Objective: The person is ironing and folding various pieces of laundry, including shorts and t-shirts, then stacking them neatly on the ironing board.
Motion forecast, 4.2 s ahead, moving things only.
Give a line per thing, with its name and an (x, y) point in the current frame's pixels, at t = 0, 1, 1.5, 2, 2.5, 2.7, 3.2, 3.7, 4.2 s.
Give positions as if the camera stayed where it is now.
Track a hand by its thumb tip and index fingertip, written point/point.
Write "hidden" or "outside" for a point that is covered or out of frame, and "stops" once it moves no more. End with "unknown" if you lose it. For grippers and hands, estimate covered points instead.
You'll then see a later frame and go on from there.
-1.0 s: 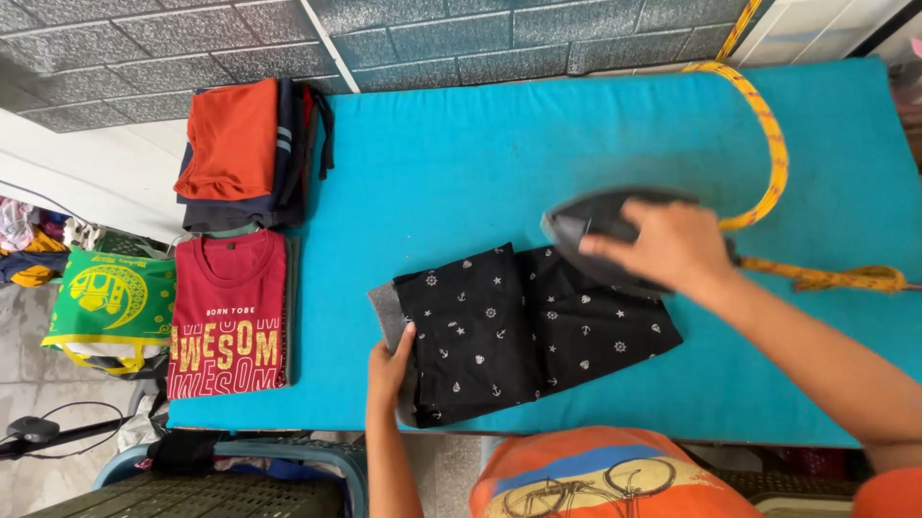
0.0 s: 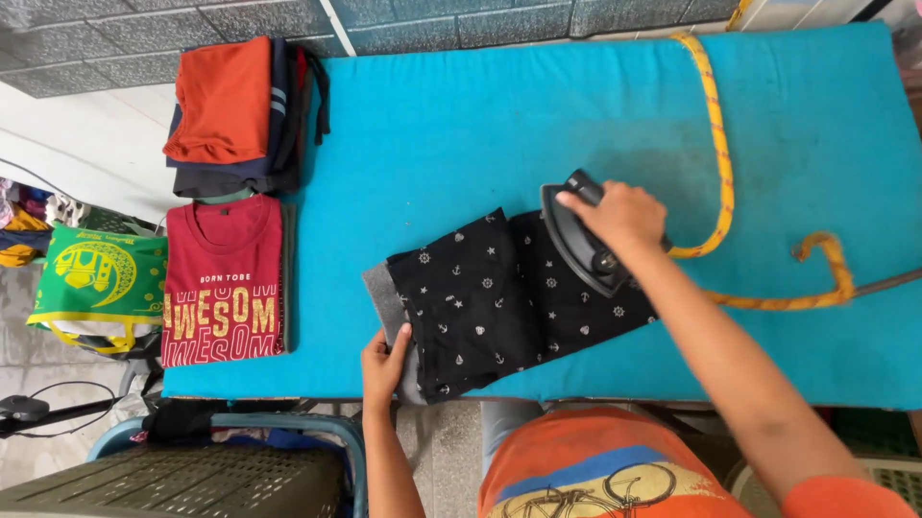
black steam iron with yellow hose: (596, 237) (634, 258) (711, 175) (711, 175) (711, 175) (711, 175) (699, 170) (575, 250) (653, 210)
black patterned shorts with grey waistband: (501, 302) (519, 292) (531, 278) (521, 280) (519, 283) (522, 279) (525, 285) stops
left hand: (409, 315)/(409, 333) (443, 337)/(437, 340) (486, 300)/(481, 277) (523, 339)/(489, 297) (537, 283)/(529, 241) (525, 241)/(521, 218) (552, 357)/(547, 326) (524, 385)/(523, 375) (525, 379)/(522, 374)
right hand: (555, 203)/(595, 211) (605, 238)/(653, 229) (683, 224)/(707, 234) (651, 270)/(675, 275) (551, 269)/(555, 238) (540, 377)/(526, 368) (659, 147)/(702, 149) (528, 243)/(580, 238) (623, 162)/(670, 185)

